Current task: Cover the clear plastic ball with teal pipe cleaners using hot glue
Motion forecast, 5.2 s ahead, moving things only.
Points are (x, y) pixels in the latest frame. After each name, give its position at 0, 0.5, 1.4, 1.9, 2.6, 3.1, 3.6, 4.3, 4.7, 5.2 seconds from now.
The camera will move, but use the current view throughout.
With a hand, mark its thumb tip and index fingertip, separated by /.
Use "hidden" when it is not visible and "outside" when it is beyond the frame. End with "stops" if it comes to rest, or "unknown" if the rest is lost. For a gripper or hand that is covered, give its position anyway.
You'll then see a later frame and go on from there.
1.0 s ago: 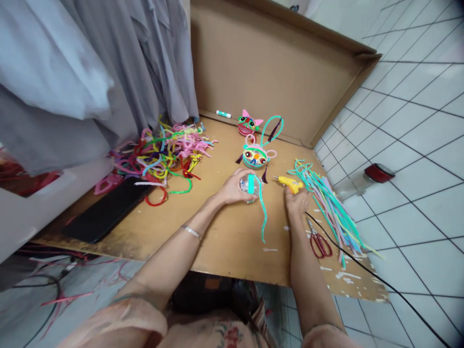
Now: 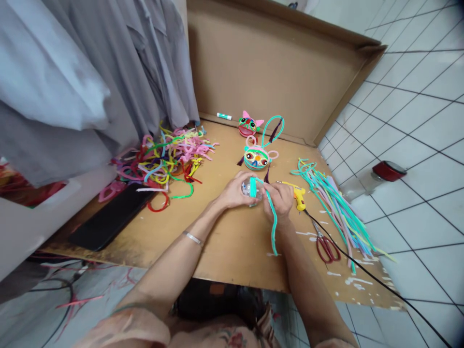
teal pipe cleaner: (274, 214) (281, 213) (282, 212) (278, 212) (272, 211) (272, 210) (271, 211) (266, 214) (263, 216) (262, 216)
right hand: (264, 191)/(260, 186) (263, 189)/(258, 190) (261, 190)/(256, 193) (257, 193)/(254, 193) (256, 193)/(254, 196) (256, 193)/(255, 196) (257, 192)/(256, 197) (257, 194)/(253, 197) stops

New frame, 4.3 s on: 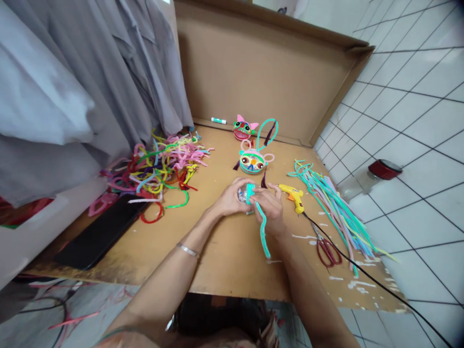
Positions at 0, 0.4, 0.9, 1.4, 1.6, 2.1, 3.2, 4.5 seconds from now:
teal pipe cleaner: (263, 220) (261, 222) (260, 223) (259, 222) (262, 223) (264, 225) (250, 224) (277, 199)
right hand: (253, 200)/(249, 203) (253, 201)/(247, 202) (255, 200)/(248, 202) (254, 199)/(250, 202) (253, 199)/(250, 201) (256, 197)/(255, 200) (256, 199)/(256, 201) (259, 194)/(259, 189)

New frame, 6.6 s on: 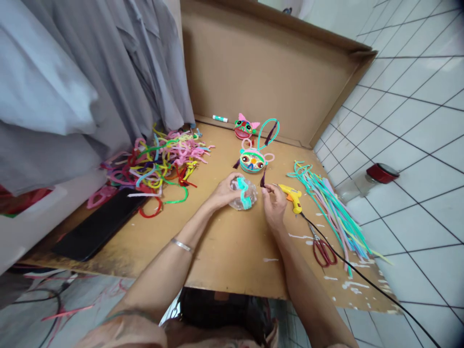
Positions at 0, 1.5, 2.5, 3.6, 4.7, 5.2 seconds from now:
yellow hot glue gun: (293, 195) (290, 196) (286, 182) (282, 182) stops
teal pipe cleaner: (242, 191) (250, 168) (255, 166) (269, 177) stops
left hand: (248, 194)/(244, 181) (251, 197)/(246, 180) (251, 198)/(249, 180) (254, 205)/(253, 183) stops
right hand: (264, 190)/(263, 187) (274, 184)/(277, 182) (285, 189)/(293, 186) (280, 190)/(290, 186) stops

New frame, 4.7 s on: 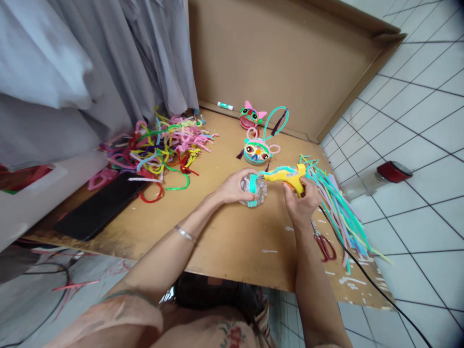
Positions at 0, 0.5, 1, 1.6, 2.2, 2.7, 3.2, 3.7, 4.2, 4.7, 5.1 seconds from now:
yellow hot glue gun: (288, 176) (288, 176) (288, 177) (288, 177) (287, 176) (297, 186) (297, 193) stops
teal pipe cleaner: (276, 170) (276, 170) (275, 171) (276, 171) (276, 171) (268, 168) (282, 171) (277, 178) (282, 187) stops
right hand: (285, 184)/(296, 181) (285, 185)/(295, 182) (286, 184)/(296, 181) (285, 185)/(296, 182) (285, 184)/(296, 181) (295, 191)/(303, 191) (265, 179)/(272, 170) (264, 174)/(260, 181) (262, 180)/(258, 186) stops

